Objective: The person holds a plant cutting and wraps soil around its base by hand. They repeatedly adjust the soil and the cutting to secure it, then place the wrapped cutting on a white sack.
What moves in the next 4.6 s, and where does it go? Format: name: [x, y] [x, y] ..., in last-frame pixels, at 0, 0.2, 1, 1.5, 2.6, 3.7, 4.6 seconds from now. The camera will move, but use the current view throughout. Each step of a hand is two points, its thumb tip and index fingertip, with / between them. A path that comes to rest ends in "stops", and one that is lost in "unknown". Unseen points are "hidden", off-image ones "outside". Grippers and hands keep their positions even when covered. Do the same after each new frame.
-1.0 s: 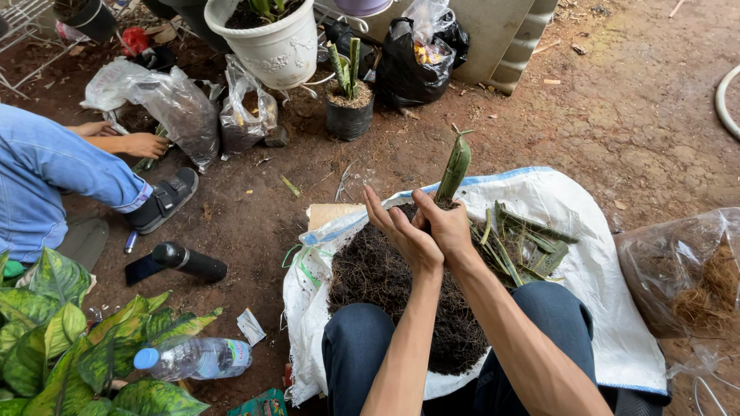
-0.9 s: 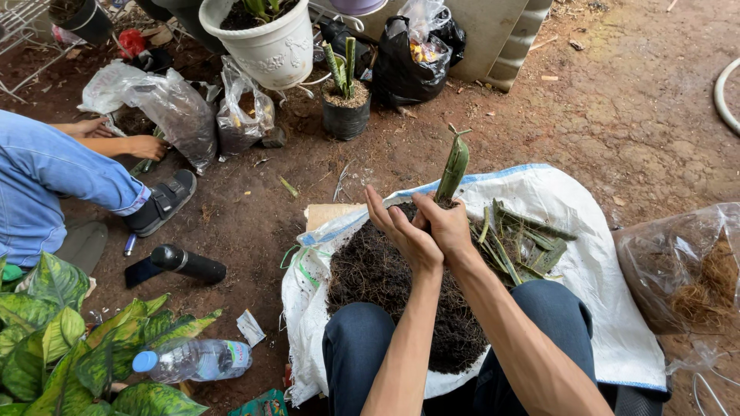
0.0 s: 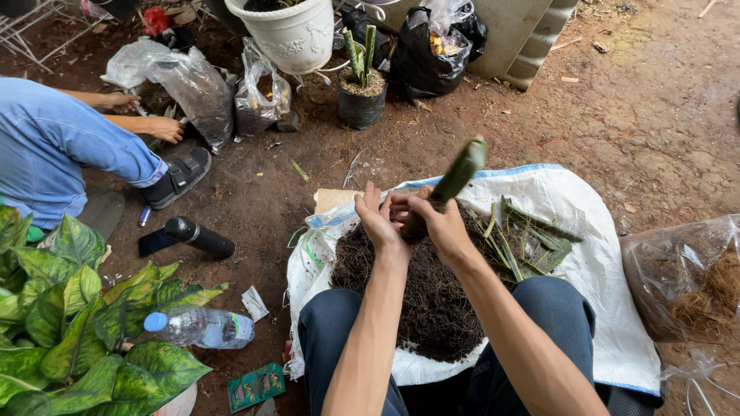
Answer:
green plant cutting with soil-wrapped base: [444, 191] [428, 193] [421, 203] [404, 195] [443, 197] [338, 227] [375, 211]
left hand: [356, 200]/[371, 183] [353, 205]/[373, 188] [356, 215]/[376, 199] [332, 211]/[357, 190] [383, 202]/[399, 192] [352, 233]/[349, 222] [380, 224]/[378, 217]
right hand: [408, 198]/[398, 196] [404, 199]/[390, 199] [390, 213]/[400, 226] [396, 198]/[383, 199] [420, 189]/[422, 207] [387, 277]/[377, 260] [411, 205]/[410, 199]

